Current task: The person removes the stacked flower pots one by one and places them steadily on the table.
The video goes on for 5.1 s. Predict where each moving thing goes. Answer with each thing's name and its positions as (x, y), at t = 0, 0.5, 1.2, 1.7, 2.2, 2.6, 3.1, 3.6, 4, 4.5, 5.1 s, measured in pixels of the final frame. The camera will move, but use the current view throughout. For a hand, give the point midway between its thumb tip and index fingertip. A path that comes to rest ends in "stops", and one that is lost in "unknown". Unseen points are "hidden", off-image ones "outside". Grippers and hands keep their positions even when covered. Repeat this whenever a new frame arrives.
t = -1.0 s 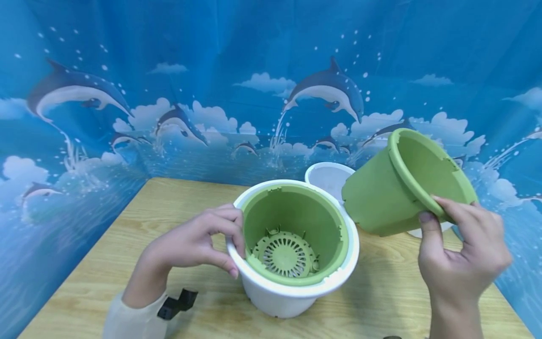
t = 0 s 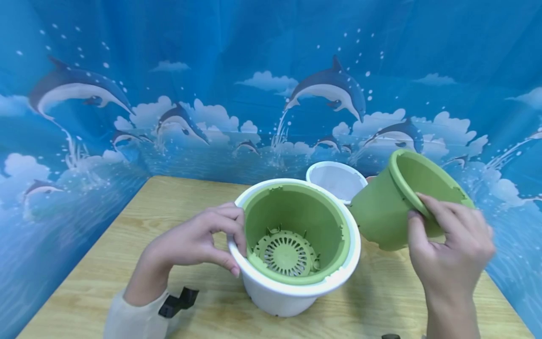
smaller green plastic flower pot: (406, 203) (402, 214) (395, 227) (394, 238) (395, 248) (400, 251) (402, 252) (414, 253) (423, 250) (427, 249) (430, 248)
right hand: (420, 203) (415, 203) (400, 211) (390, 217) (381, 224) (373, 233) (367, 240) (382, 240) (392, 239) (400, 237) (400, 232)

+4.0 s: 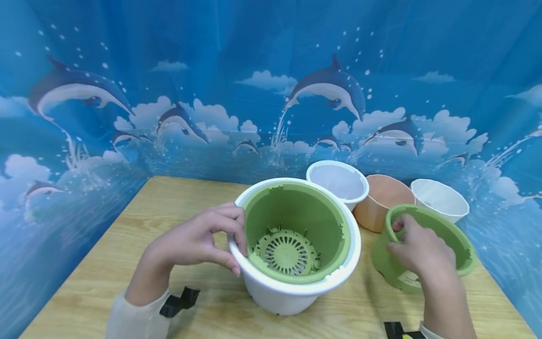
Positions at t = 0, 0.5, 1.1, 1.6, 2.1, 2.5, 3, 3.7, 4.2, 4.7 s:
right hand: (392, 238) (400, 236) (400, 230) (377, 211) (326, 243) (310, 264) (301, 276) (304, 280) stops

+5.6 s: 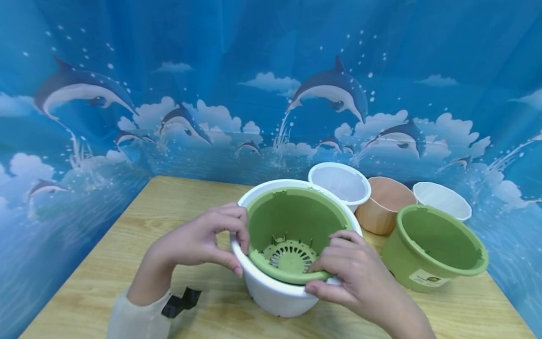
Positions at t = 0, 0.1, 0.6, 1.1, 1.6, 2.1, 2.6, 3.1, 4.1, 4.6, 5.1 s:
larger green plastic flower pot: (298, 236) (298, 237) (296, 236) (297, 235) (299, 232) (299, 232) (308, 233) (304, 233) (313, 221) (322, 204) (333, 193)
right hand: (306, 284) (305, 284) (304, 286) (306, 276) (309, 269) (312, 265) (324, 256) (322, 261) (332, 247) (349, 245) (369, 241)

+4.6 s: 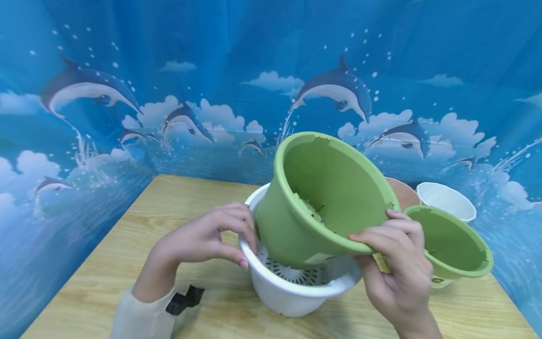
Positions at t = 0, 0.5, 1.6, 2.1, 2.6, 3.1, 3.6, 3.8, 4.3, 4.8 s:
larger green plastic flower pot: (325, 203) (337, 193) (378, 179) (397, 177) (405, 183) (397, 195) (389, 212) (386, 223) (375, 241) (367, 250)
large white plastic flower pot: (301, 249) (301, 249) (301, 249) (292, 245) (275, 241) (261, 230) (256, 226) (254, 224) (253, 220) (253, 219)
left hand: (250, 262) (250, 262) (252, 261) (239, 262) (221, 256) (209, 245) (204, 240) (204, 238) (208, 235) (211, 234)
right hand: (352, 245) (373, 241) (424, 237) (446, 233) (458, 224) (449, 214) (431, 210) (421, 213) (386, 222) (364, 233)

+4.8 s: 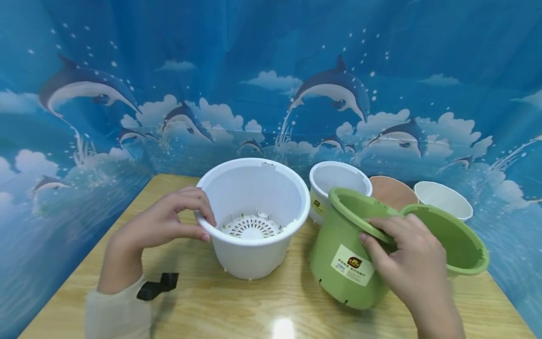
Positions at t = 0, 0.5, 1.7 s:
left hand: (210, 233) (211, 233) (223, 231)
right hand: (361, 231) (348, 246) (351, 273)

